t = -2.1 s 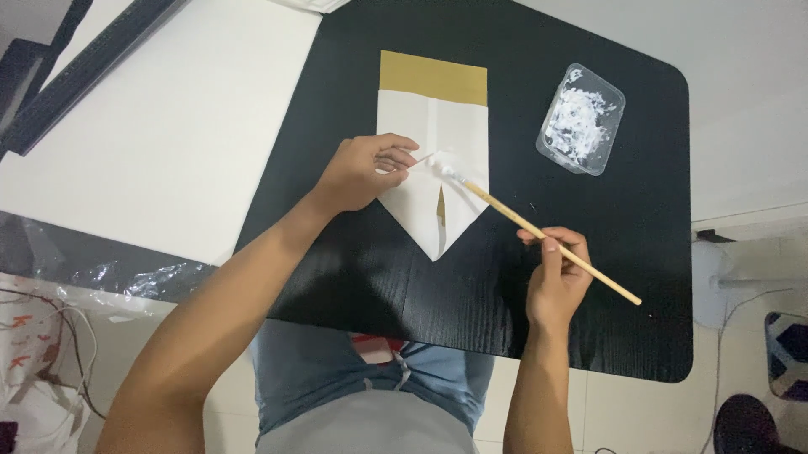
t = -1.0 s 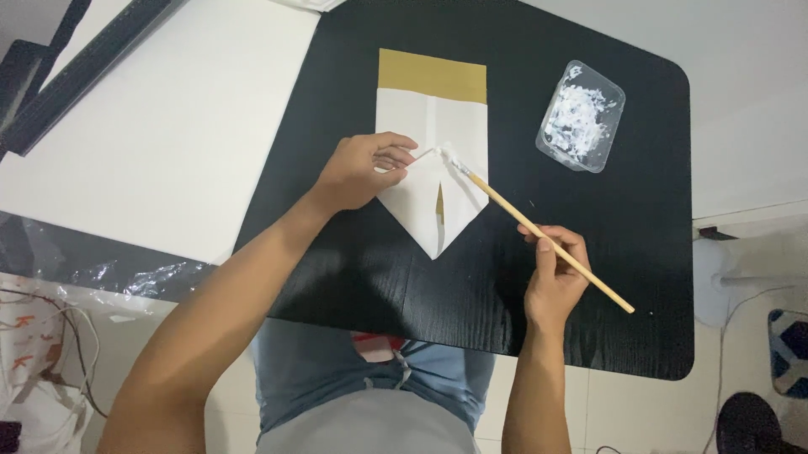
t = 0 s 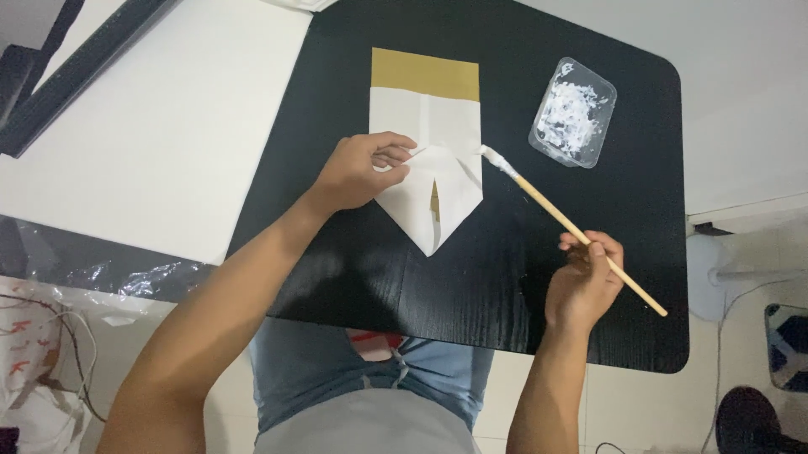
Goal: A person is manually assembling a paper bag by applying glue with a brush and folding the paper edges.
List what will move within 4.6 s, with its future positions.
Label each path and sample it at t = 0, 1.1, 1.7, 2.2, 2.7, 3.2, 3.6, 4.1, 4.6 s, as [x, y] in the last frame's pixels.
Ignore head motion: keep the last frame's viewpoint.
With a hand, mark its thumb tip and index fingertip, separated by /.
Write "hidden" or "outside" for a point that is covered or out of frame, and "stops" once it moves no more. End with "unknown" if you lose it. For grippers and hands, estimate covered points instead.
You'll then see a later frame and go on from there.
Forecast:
long wooden glue brush: [574, 231] [654, 180] [669, 183] [690, 197] [642, 204] [622, 179] [622, 166] [637, 161] [624, 151]
left hand: [407, 171]/[415, 145] [437, 167]/[434, 144] [439, 169]/[433, 143] [440, 164]/[435, 146] [447, 161]/[445, 145] stops
right hand: [595, 242]/[589, 236] [647, 170]/[643, 170] [663, 175]/[658, 170] [693, 192]/[685, 186] [621, 197]/[620, 196] [589, 175]/[587, 171] [586, 163]/[585, 157] [606, 156]/[609, 152] [603, 147]/[597, 145]

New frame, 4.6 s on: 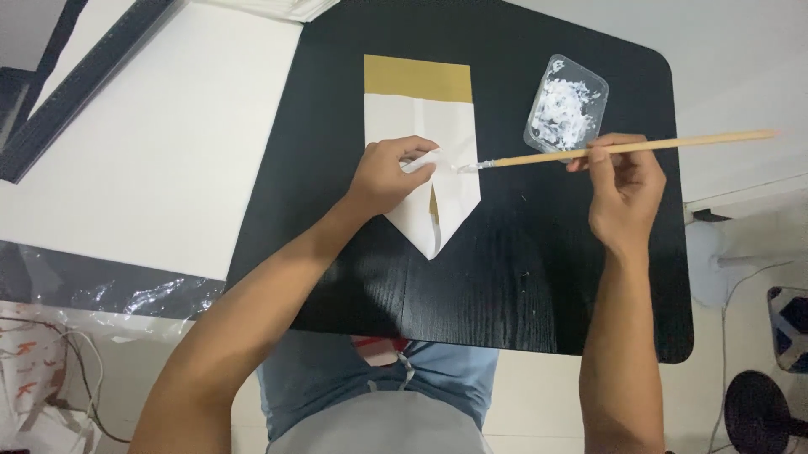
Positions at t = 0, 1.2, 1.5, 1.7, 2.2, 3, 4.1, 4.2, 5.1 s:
long wooden glue brush: [616, 149] [606, 151] [607, 155] [609, 161] [601, 156] [606, 161] [607, 174] [596, 177] [598, 176]
right hand: [595, 145]/[589, 144] [589, 142]/[581, 145] [592, 146]/[584, 149] [590, 152]/[585, 156] [588, 150]/[583, 151] [597, 151]/[589, 152] [599, 165]/[591, 164] [588, 168]/[582, 167] [591, 168]/[585, 167]

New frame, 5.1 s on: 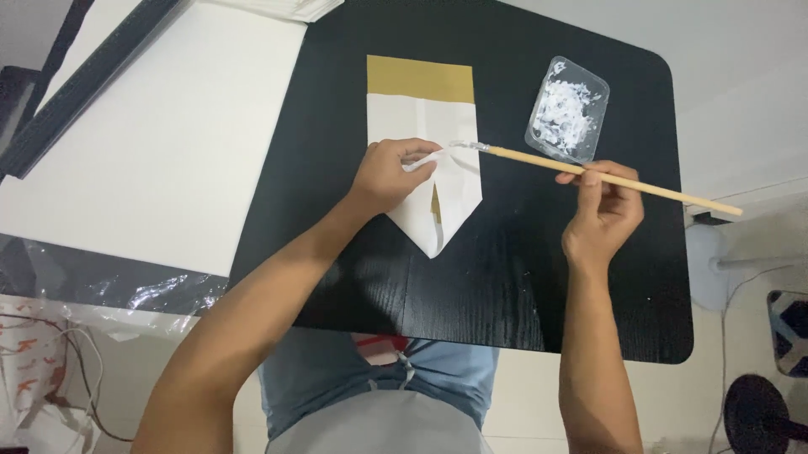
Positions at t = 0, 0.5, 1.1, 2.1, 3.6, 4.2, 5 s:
long wooden glue brush: [598, 175] [603, 184] [597, 176] [595, 171] [604, 166] [601, 158] [608, 164]

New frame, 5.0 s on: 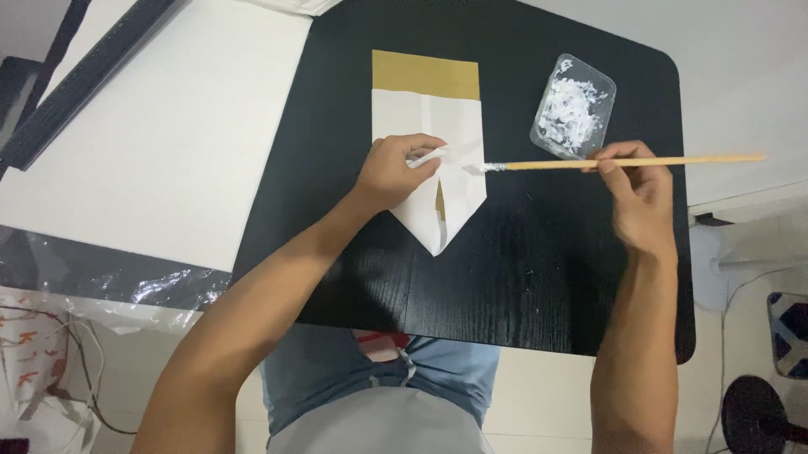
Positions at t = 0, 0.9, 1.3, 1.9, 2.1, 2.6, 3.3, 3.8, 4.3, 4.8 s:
long wooden glue brush: [616, 163] [608, 190] [539, 245] [513, 250] [504, 253] [515, 250] [508, 252] [509, 257] [503, 262] [492, 265]
left hand: [439, 159]/[444, 143] [410, 167]/[417, 142] [398, 172]/[409, 157] [402, 165]/[418, 151] stops
right hand: [601, 158]/[595, 159] [612, 189]/[612, 185] [532, 239]/[534, 236] [507, 238]/[510, 239] [497, 241]/[499, 243] [509, 237]/[508, 239] [496, 242]/[501, 239] [498, 246]/[501, 240] [491, 251]/[495, 249] [480, 248]/[480, 247]

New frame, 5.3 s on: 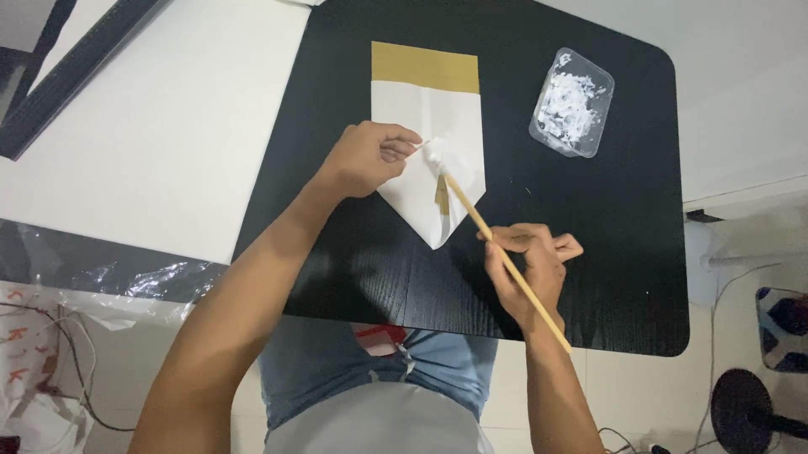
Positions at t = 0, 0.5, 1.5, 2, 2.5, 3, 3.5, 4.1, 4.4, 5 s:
long wooden glue brush: [500, 252] [508, 246] [508, 251] [506, 249] [506, 255] [660, 171] [653, 149] [643, 142] [599, 154] [589, 158]
right hand: [490, 239]/[492, 240] [503, 235]/[502, 230] [500, 239]/[501, 231] [500, 242]/[499, 239] [493, 249]/[493, 243] [658, 162]/[657, 174] [648, 134]/[641, 142] [645, 138]/[639, 133] [596, 164]/[601, 142] [556, 183]/[556, 170]

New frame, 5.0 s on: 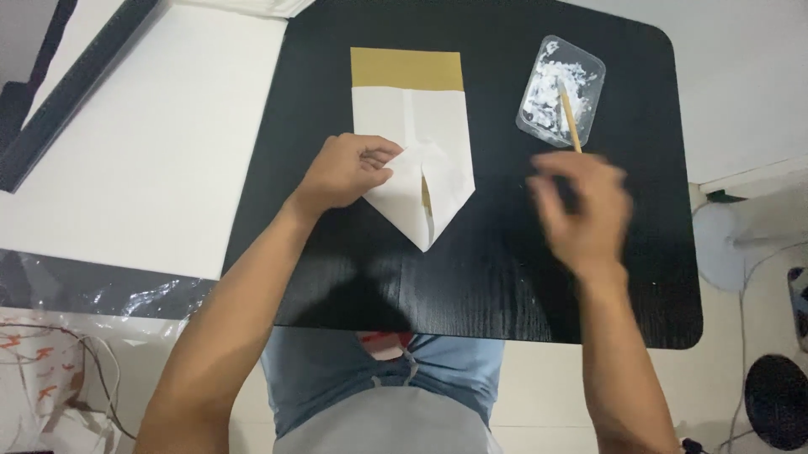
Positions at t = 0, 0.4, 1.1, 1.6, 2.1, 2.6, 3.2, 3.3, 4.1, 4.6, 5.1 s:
left hand: [389, 171]/[401, 148] [392, 173]/[401, 150] [390, 170]/[403, 165] [386, 172]/[403, 169] [394, 184]/[400, 183] [405, 195]/[406, 195] [401, 197]/[398, 199] [394, 189]/[386, 198] [403, 176]/[400, 166] stops
right hand: [540, 178]/[536, 164] [453, 181]/[454, 148] [447, 177]/[438, 167] [448, 179]/[439, 176] [437, 191]/[429, 188] [442, 202]/[429, 199] [452, 201]/[436, 196] [458, 198]/[444, 192] [430, 180]/[438, 172] [421, 194]/[428, 175] [423, 190]/[428, 172]

